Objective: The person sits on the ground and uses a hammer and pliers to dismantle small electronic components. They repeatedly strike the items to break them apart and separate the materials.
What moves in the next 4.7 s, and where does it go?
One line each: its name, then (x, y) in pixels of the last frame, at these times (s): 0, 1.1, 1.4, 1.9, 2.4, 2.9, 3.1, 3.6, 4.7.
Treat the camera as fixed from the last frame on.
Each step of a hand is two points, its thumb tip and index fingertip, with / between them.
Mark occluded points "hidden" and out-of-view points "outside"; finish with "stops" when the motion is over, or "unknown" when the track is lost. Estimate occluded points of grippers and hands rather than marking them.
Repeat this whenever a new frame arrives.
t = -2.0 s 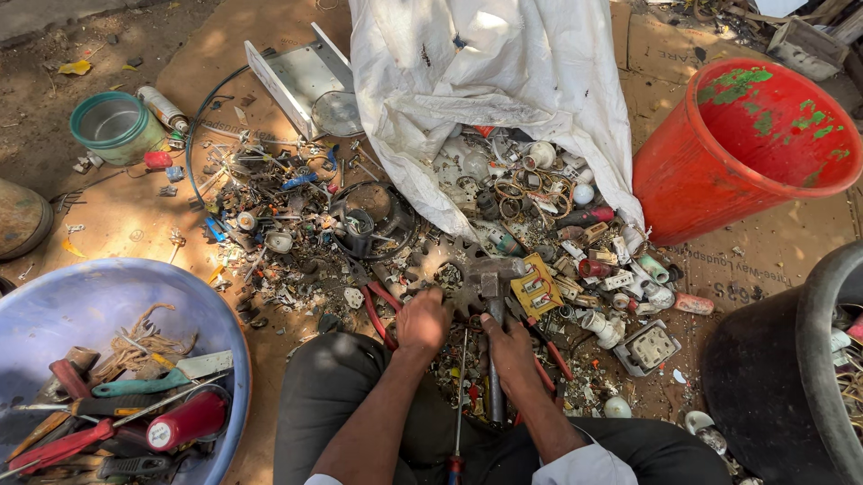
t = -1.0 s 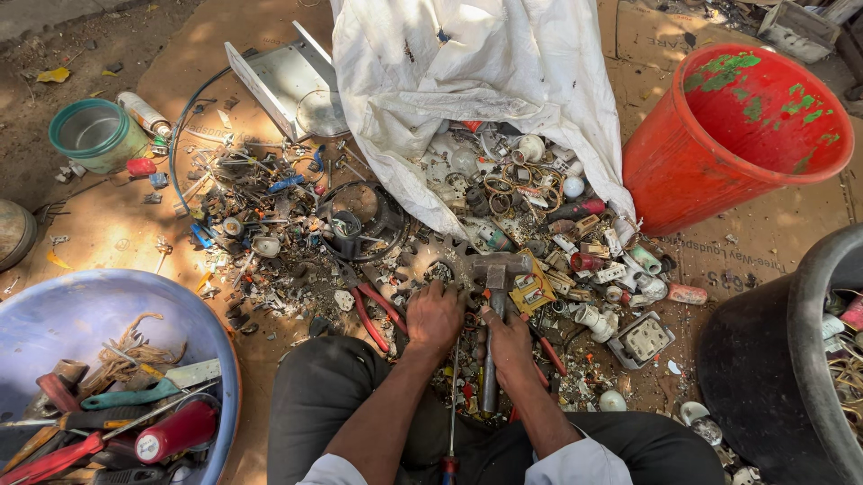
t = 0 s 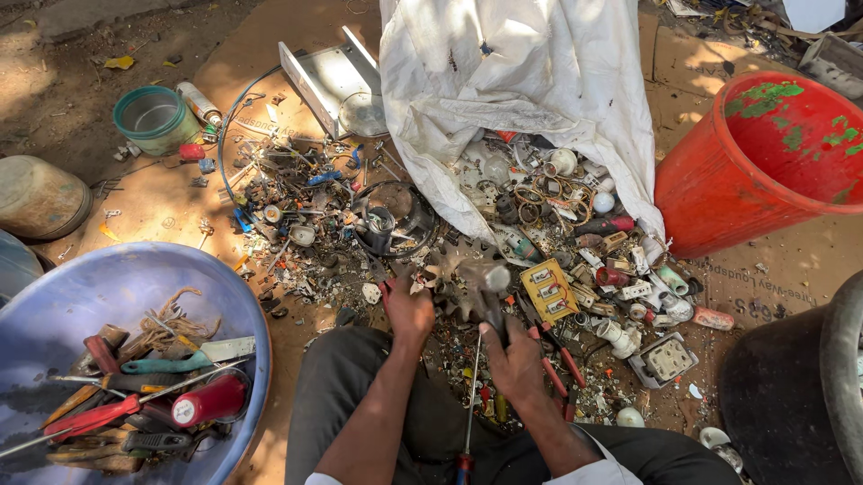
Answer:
metal hammer: (494, 315) (483, 310) (477, 377) (464, 417) (480, 436) stops
small electronic component: (422, 286) (432, 293) (433, 298) (437, 325) (508, 386) (440, 316) (476, 281) (476, 273) (496, 364)
left hand: (423, 297)/(411, 270) (428, 289)/(426, 291) (425, 280)/(432, 273) (438, 324)/(443, 313) (501, 388)/(506, 377) (451, 313)/(444, 299) (488, 302)/(482, 283) (497, 300)/(484, 293) (491, 364)/(496, 355)
right hand: (486, 327)/(491, 327) (476, 319)/(482, 318) (463, 376)/(468, 382) (455, 415)/(480, 414) (516, 388)/(510, 369) (818, 404)/(803, 389) (573, 361)/(576, 351) (514, 363)/(516, 352) (502, 370)/(502, 357)

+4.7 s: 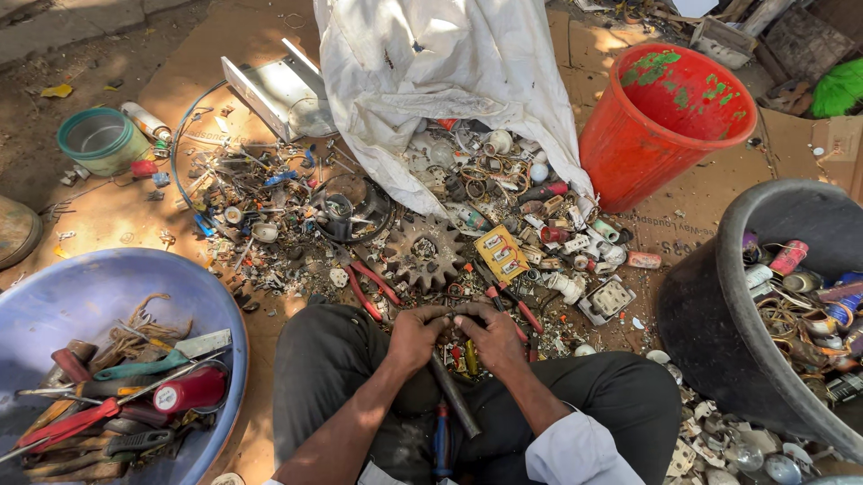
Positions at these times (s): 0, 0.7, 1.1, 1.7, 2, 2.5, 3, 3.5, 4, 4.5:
pliers with red and black handles: (499, 290) (499, 290) (499, 290) (499, 290) (499, 290) (498, 294) (462, 309) (439, 318) (446, 315) (448, 317)
small electronic component: (452, 318) (452, 311) (454, 311) (458, 310) (455, 310) (425, 290) (412, 286) (410, 285) stops
left hand: (447, 319)/(452, 312) (448, 306)/(452, 307) (449, 306)/(453, 307) (454, 308)/(459, 305) (451, 306)/(458, 305) (430, 287)/(435, 284) (400, 279)/(407, 280) (399, 278)/(408, 279) (395, 281)/(408, 280) (410, 289)/(415, 285)
right hand: (457, 320)/(457, 311) (457, 311)/(454, 313) (458, 315)/(455, 309) (462, 307)/(459, 303) (454, 317)/(454, 308) (502, 317)/(505, 317) (483, 351)/(471, 322) (459, 363)/(445, 332) (467, 361)/(454, 327) (461, 365)/(466, 353)

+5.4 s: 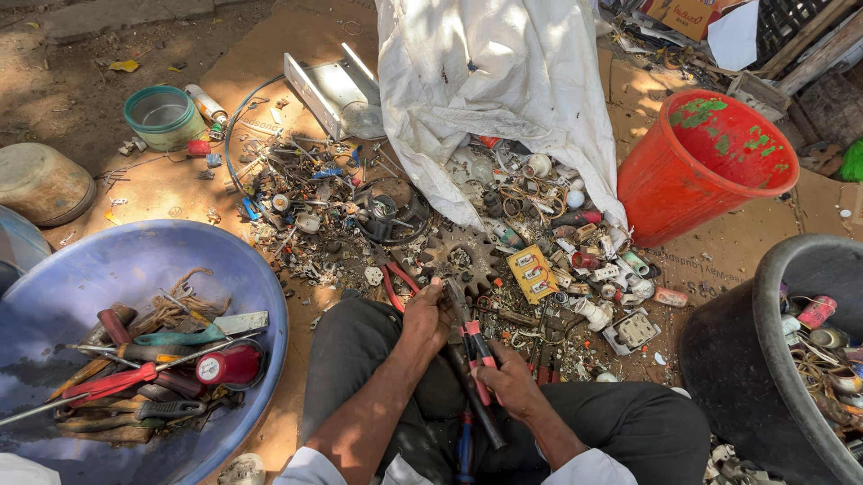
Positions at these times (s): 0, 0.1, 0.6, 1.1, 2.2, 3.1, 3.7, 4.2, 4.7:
pliers with red and black handles: (469, 329) (470, 328) (492, 318) (475, 328) (494, 351) stops
small electronic component: (440, 284) (439, 284) (441, 288) (436, 285) (487, 319) (497, 327) (501, 328) (493, 311) (488, 332)
left hand: (435, 281)/(446, 287) (433, 280)/(442, 287) (434, 284)/(441, 286) (429, 282)/(443, 286) (476, 314)/(489, 300) (486, 320)/(496, 310) (488, 323)/(499, 314) (474, 314)/(485, 303) (468, 318)/(480, 313)
right hand: (474, 370)/(471, 361) (480, 370)/(473, 354) (485, 360)/(486, 351) (487, 372)/(494, 360) (492, 331)/(495, 319) (502, 330)/(499, 325) (507, 331)/(506, 329) (513, 329)/(516, 316) (496, 341)/(492, 339)

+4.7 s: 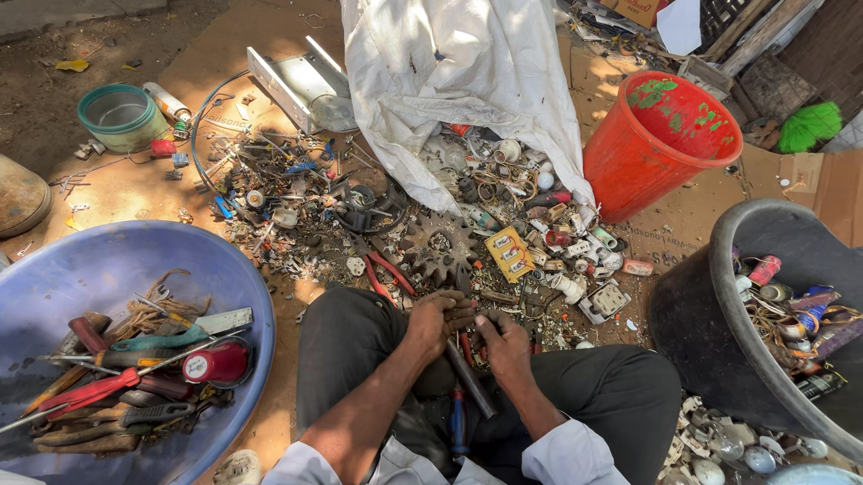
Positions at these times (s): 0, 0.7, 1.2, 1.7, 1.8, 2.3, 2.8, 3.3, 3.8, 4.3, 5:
metal hammer: (465, 372) (460, 359) (453, 353) (446, 347) (452, 358) (446, 353) (470, 310) (457, 269) (468, 267) (479, 267) (451, 270)
small electronic component: (471, 313) (431, 274) (397, 268) (409, 269) (414, 268) (412, 270) (416, 272) (416, 268) stops
left hand: (450, 301)/(462, 295) (433, 275)/(435, 269) (388, 259)/(387, 256) (406, 259)/(406, 256) (413, 263)/(409, 260) (414, 267)/(412, 265) (418, 272)/(413, 267) (409, 259)/(410, 257) (419, 269)/(418, 265) stops
right hand: (479, 320)/(475, 319) (449, 349)/(460, 332) (435, 297)/(453, 267) (419, 313)/(420, 289) (436, 345)/(438, 314) (436, 345)/(439, 347) (462, 328)/(467, 306) (450, 283)/(466, 266) (462, 280)/(474, 263) (468, 280)/(480, 263) (452, 292)/(467, 276)

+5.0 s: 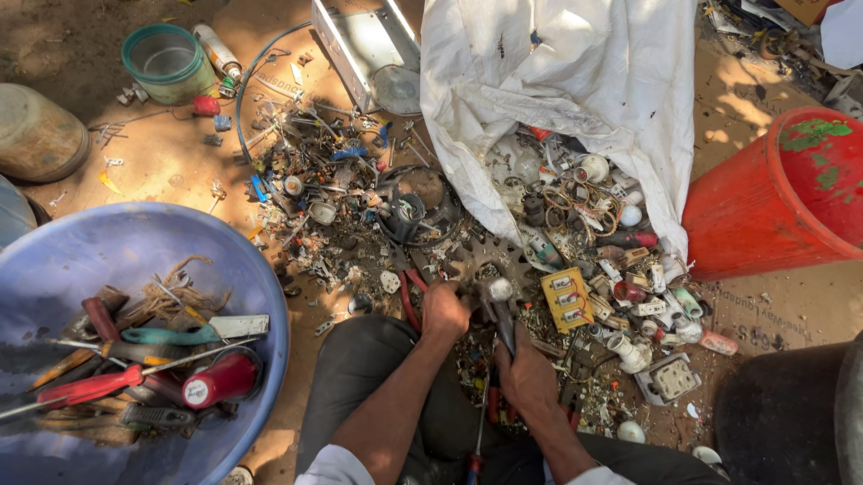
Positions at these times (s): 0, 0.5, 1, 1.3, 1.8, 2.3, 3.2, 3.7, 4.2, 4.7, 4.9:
metal hammer: (504, 323) (501, 327) (513, 324) (506, 324) (515, 326) (515, 336) stops
small electronic component: (465, 296) (465, 300) (465, 299) (467, 297) (467, 300) (458, 288) (532, 396) (502, 419) (502, 417) (495, 405) (487, 380)
left hand: (462, 303)/(463, 297) (460, 289)/(463, 285) (465, 298)/(463, 293) (467, 296)/(465, 294) (464, 298)/(463, 294) (458, 286)/(458, 283) (496, 362)/(519, 380) (500, 391)/(521, 392) (501, 410)/(510, 392) (493, 394)/(494, 379) (478, 371)/(488, 365)
right hand: (500, 347)/(521, 326) (498, 345)/(517, 323) (503, 340)/(519, 324) (500, 342)/(517, 325) (505, 339)/(521, 321) (507, 334)/(505, 332) (565, 396)/(558, 388) (503, 425)/(508, 414) (499, 432)/(499, 426) (545, 462)/(545, 461) outside

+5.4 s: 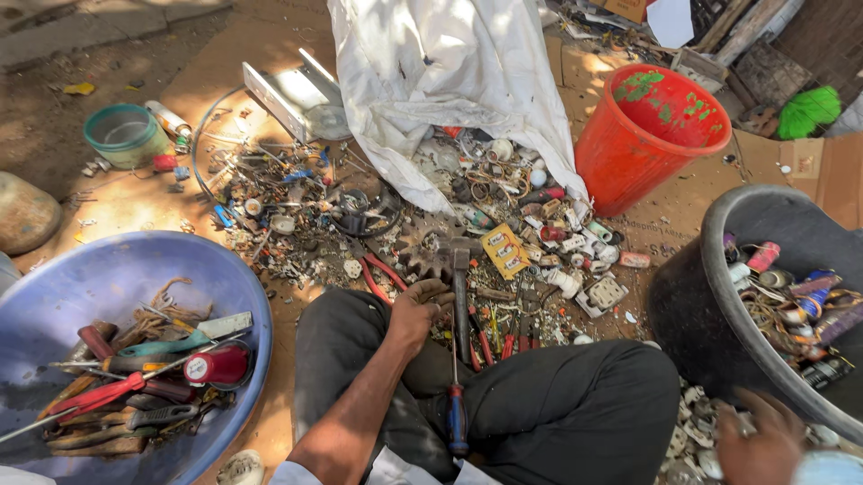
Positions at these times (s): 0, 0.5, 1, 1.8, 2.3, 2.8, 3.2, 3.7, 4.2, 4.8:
pliers with red and black handles: (479, 327) (479, 327) (479, 327) (479, 340) (492, 306) (444, 316) stops
small electronic component: (440, 296) (446, 290) (457, 298) (426, 284) (424, 279) (414, 274) (416, 273) (409, 277) stops
left hand: (437, 307)/(440, 282) (436, 304)/(439, 279) (448, 306)/(452, 294) (430, 289)/(429, 283) (424, 279)/(430, 285) (411, 272)/(417, 277) (412, 271)/(416, 278) (402, 273)/(419, 276) (393, 273)/(408, 276) (393, 272)/(411, 275)
right hand: (719, 403)/(733, 392) (455, 311)/(454, 297) (465, 301)/(459, 303) (480, 326)/(485, 326) (494, 322)/(505, 324) (445, 347)/(442, 323) (442, 348)/(442, 336) (439, 353)/(439, 338) (445, 349)/(451, 339) (443, 349)/(446, 321)

